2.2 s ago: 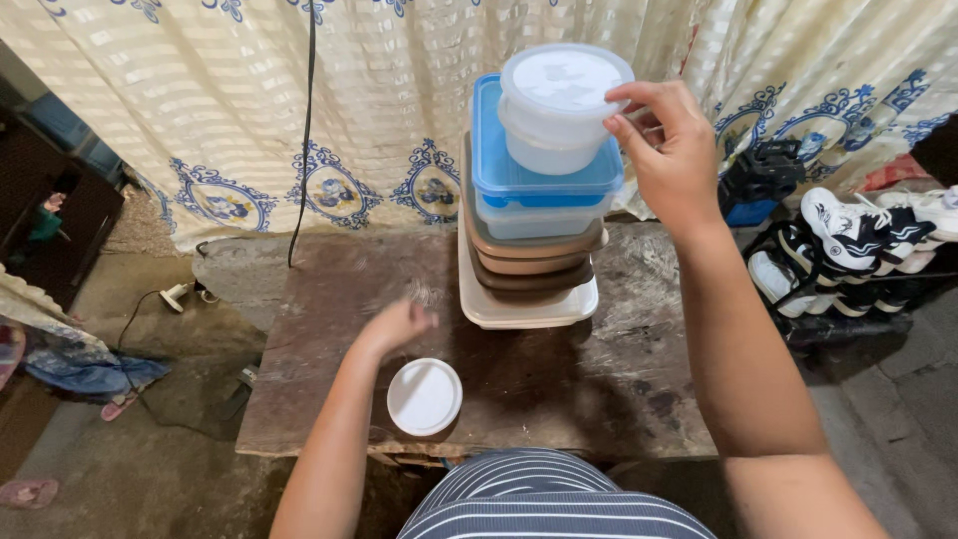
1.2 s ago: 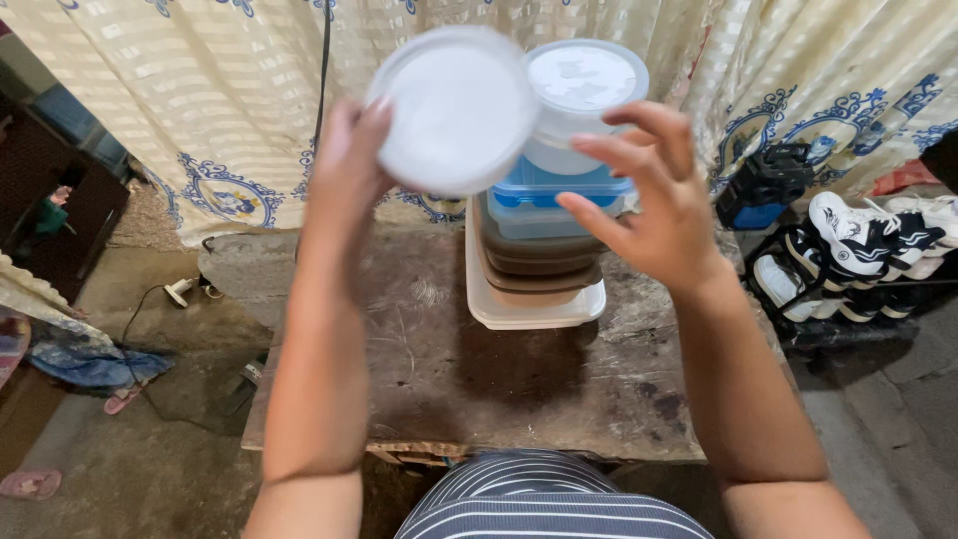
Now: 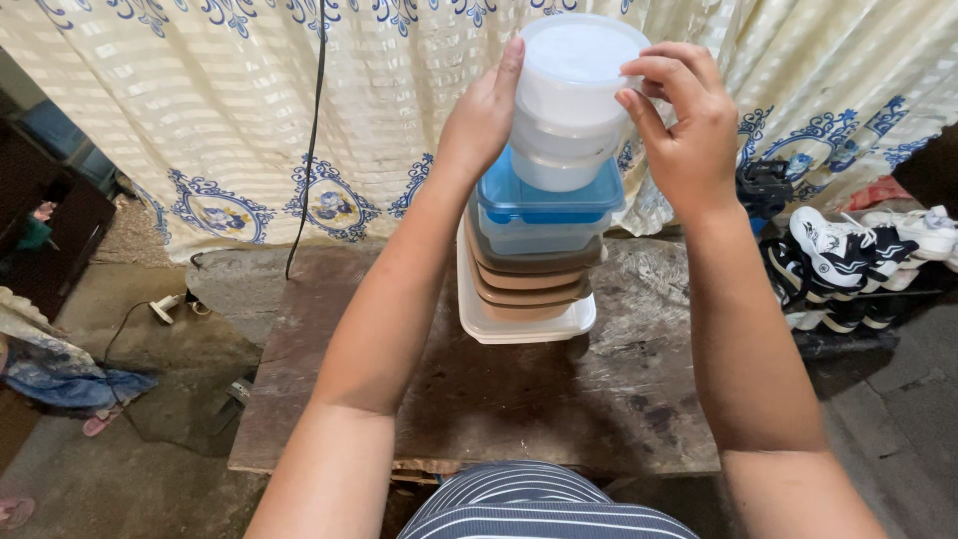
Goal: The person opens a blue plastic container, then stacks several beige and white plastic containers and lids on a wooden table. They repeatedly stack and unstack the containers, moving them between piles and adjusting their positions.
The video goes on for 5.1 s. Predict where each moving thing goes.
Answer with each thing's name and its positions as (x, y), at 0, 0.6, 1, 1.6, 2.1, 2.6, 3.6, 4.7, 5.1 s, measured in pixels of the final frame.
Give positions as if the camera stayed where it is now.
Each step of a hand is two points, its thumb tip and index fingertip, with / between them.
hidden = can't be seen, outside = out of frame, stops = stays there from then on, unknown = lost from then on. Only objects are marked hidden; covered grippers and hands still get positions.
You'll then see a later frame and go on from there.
left hand: (510, 48)/(524, 67) (519, 62)/(529, 69) (518, 67)/(527, 66) (512, 94)/(502, 76) (482, 146)/(473, 135) (456, 188)/(462, 190) (457, 237)/(470, 241) (458, 206)/(480, 202) (475, 214)/(469, 196)
right hand: (621, 92)/(628, 71) (623, 90)/(628, 61) (606, 106)/(629, 55) (651, 97)/(677, 42) (641, 152)/(602, 137) (644, 199)/(614, 188) (619, 247)/(594, 244) (632, 226)/(600, 215) (631, 230)/(602, 216)

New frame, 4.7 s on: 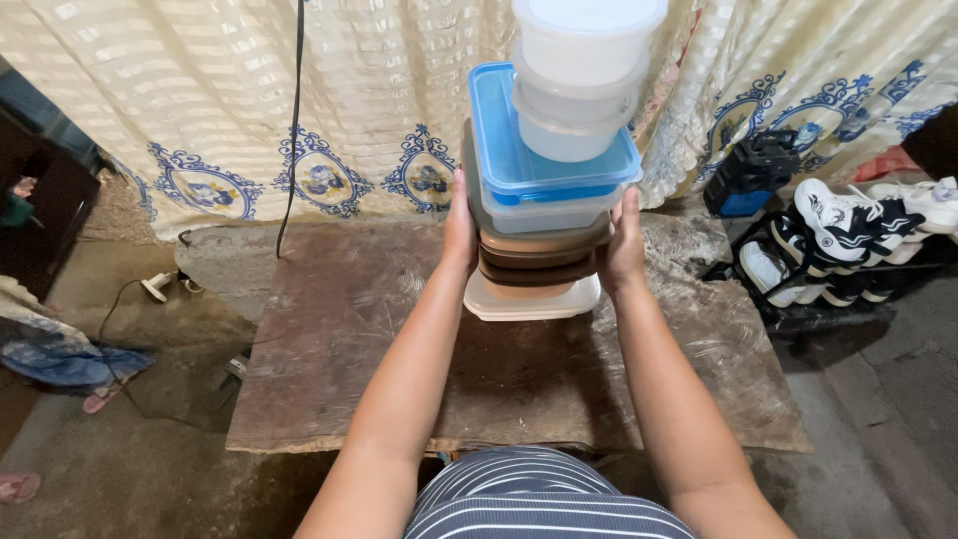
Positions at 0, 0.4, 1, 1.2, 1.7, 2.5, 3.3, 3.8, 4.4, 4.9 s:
round white lidded tub: (587, 30) (587, 30) (587, 30) (587, 30) (587, 30) (587, 30) (587, 30) (590, 20) (746, 116) (635, 272)
left hand: (454, 173)/(477, 167) (471, 181)/(464, 161) (450, 103)/(465, 92) (480, 97)/(482, 80) (465, 93)/(501, 87) (430, 339)/(412, 311) (423, 351)/(411, 324) stops
right hand: (640, 194)/(605, 182) (639, 198)/(607, 182) (704, 92)/(669, 59) (689, 97)/(643, 69) (679, 98)/(652, 66) (590, 342)/(611, 308) (665, 50)/outside (643, 66)/(638, 52) (759, 160)/(774, 157) (635, 289)/(640, 278)

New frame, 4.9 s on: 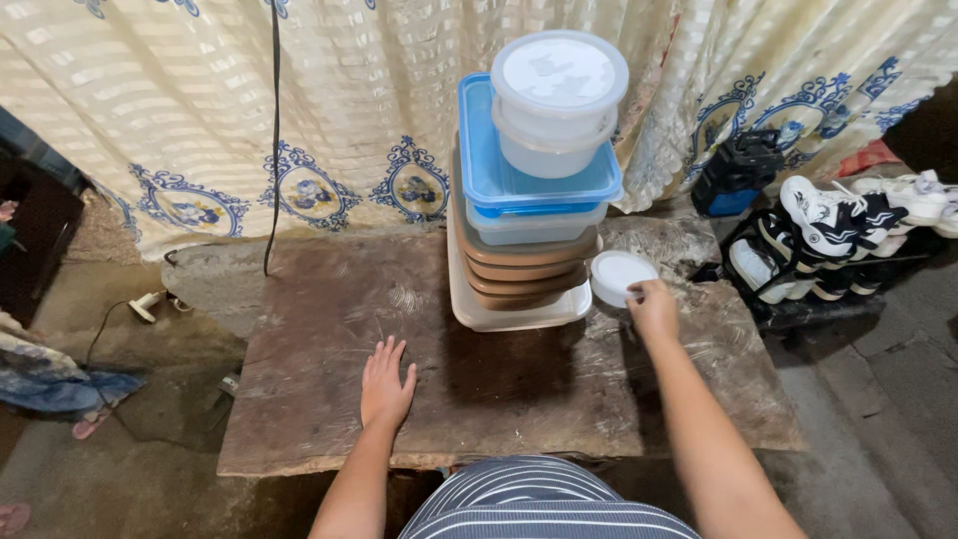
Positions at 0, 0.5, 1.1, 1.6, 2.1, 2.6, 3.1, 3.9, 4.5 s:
round white lidded tub: (558, 85) (558, 85) (556, 84) (710, 147) (641, 317) (636, 312) (624, 315) stops
round white lidded tub: (551, 150) (551, 150) (551, 150) (551, 150) (551, 150) (551, 150) (551, 150) (691, 111) (698, 289)
left hand: (412, 366)/(400, 341) (410, 364)/(397, 341) (442, 163)/(440, 147) (464, 161)/(463, 145) (475, 168)/(472, 154) (475, 168)/(473, 156) (481, 171)/(476, 154) (480, 176)/(476, 161) (478, 175)/(474, 163)
right hand: (624, 295)/(628, 284) (641, 214)/(652, 203) (597, 116)/(593, 103) (739, 177)/(750, 173) (651, 338)/(652, 328) (646, 348)/(647, 336) (651, 193)/(665, 168) (707, 162)/(723, 156) (691, 311)/(694, 302)

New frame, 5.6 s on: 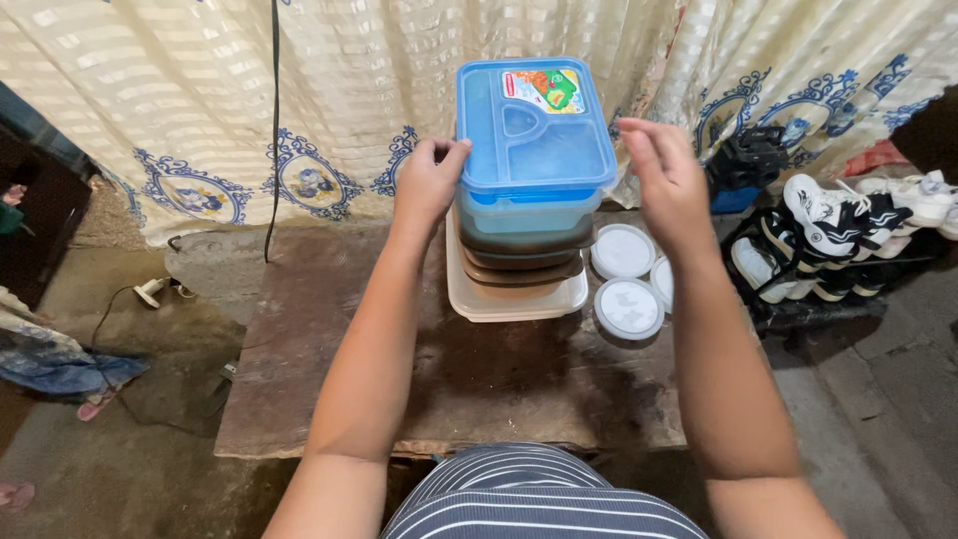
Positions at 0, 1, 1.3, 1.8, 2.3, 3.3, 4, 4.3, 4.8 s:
blue lunch box: (534, 129) (475, 106) (376, 152) (377, 281) (394, 280) (415, 261) (393, 252) stops
clear rectangular lidded container: (530, 214) (530, 214) (530, 214) (530, 214) (530, 214) (527, 157) (492, 126) (383, 165) (327, 272)
left hand: (466, 143)/(454, 151) (416, 140)/(420, 147) (323, 189)/(330, 196) (339, 293)/(337, 302) (356, 292)/(350, 296) (401, 267)/(380, 253) (440, 197)/(434, 207) (325, 222)/(329, 226) (293, 304)/(288, 307)
right hand: (631, 141)/(623, 128) (569, 151)/(574, 113) (537, 175)/(543, 148) (533, 191)/(537, 168) (535, 193)/(537, 169) (591, 184)/(614, 163) (564, 192)/(576, 164) (541, 214)/(548, 193) (535, 227)/(538, 213)

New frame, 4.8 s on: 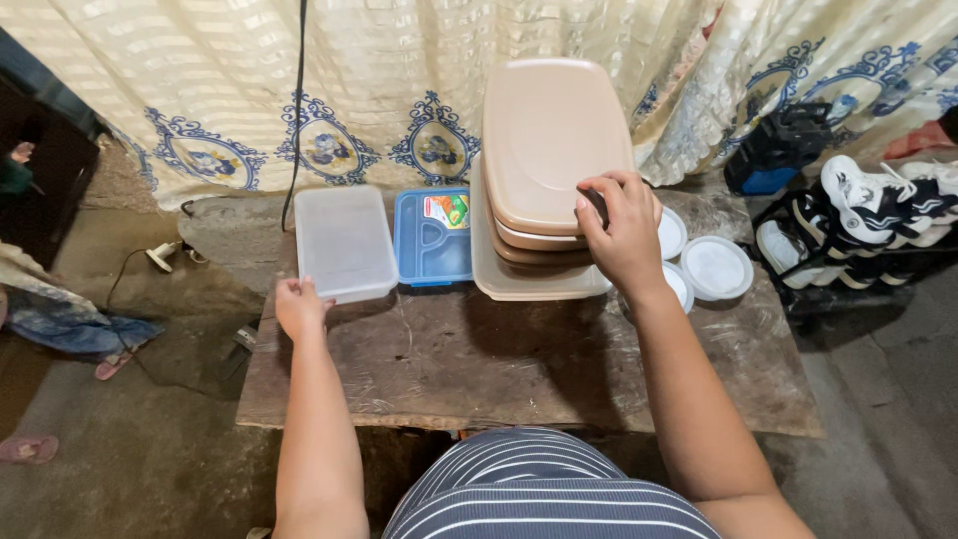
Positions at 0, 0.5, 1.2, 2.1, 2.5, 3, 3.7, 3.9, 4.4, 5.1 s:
beige lidded container: (557, 150) (559, 144) (553, 142) (391, 333) stops
beige lidded container: (543, 258) (543, 258) (543, 258) (543, 258) (544, 181) (544, 184) (595, 308) (621, 371) (600, 365) (603, 347)
left hand: (309, 276)/(304, 278) (331, 275)/(298, 269) (391, 212)/(366, 205) (289, 317)/(304, 314) (300, 342)/(305, 319) (297, 332)/(304, 333) (337, 257)/(330, 244) (459, 281)/(460, 269) (511, 325)/(496, 284) (505, 330)/(498, 306)
right hand: (580, 204)/(584, 188) (598, 199)/(626, 170) (629, 201)/(638, 180) (514, 284)/(503, 268) (601, 222)/(626, 198) (599, 226)/(607, 240) (695, 285)/(695, 289) (707, 320)/(707, 323) (666, 323)/(673, 321) (646, 297)/(649, 296)

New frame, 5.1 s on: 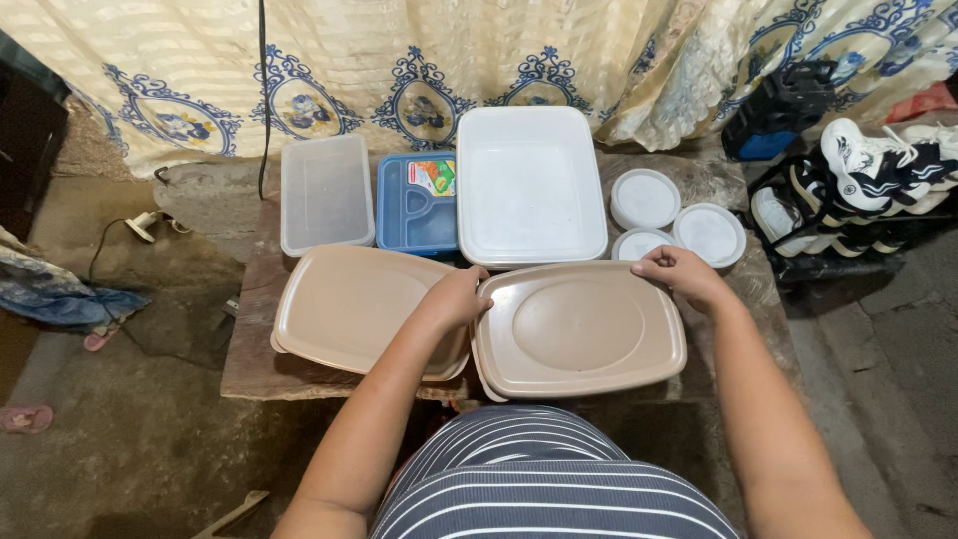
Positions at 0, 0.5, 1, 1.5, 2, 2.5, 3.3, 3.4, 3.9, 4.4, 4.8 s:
large white plastic container: (530, 186) (530, 186) (530, 186) (530, 186) (526, 172) (555, 123) (544, 204) (545, 207) (547, 212) (556, 208) (556, 202)
left hand: (490, 304)/(483, 280) (490, 288)/(482, 265) (531, 299)/(513, 258) (527, 298)/(510, 260) (527, 294)/(483, 240) (428, 202)/(423, 183) (467, 208)/(440, 179) (469, 207)/(441, 180) (471, 203)/(440, 171) (478, 202)/(445, 162) (482, 197)/(447, 161)
right hand: (636, 269)/(639, 268) (656, 256)/(660, 259) (700, 258)/(733, 253) (643, 226)/(658, 216) (583, 213)/(599, 219) (641, 191)/(650, 193) (623, 275)/(610, 258) (623, 282)/(604, 264) (631, 287)/(610, 265) (635, 261)/(615, 225) (655, 249)/(631, 221)

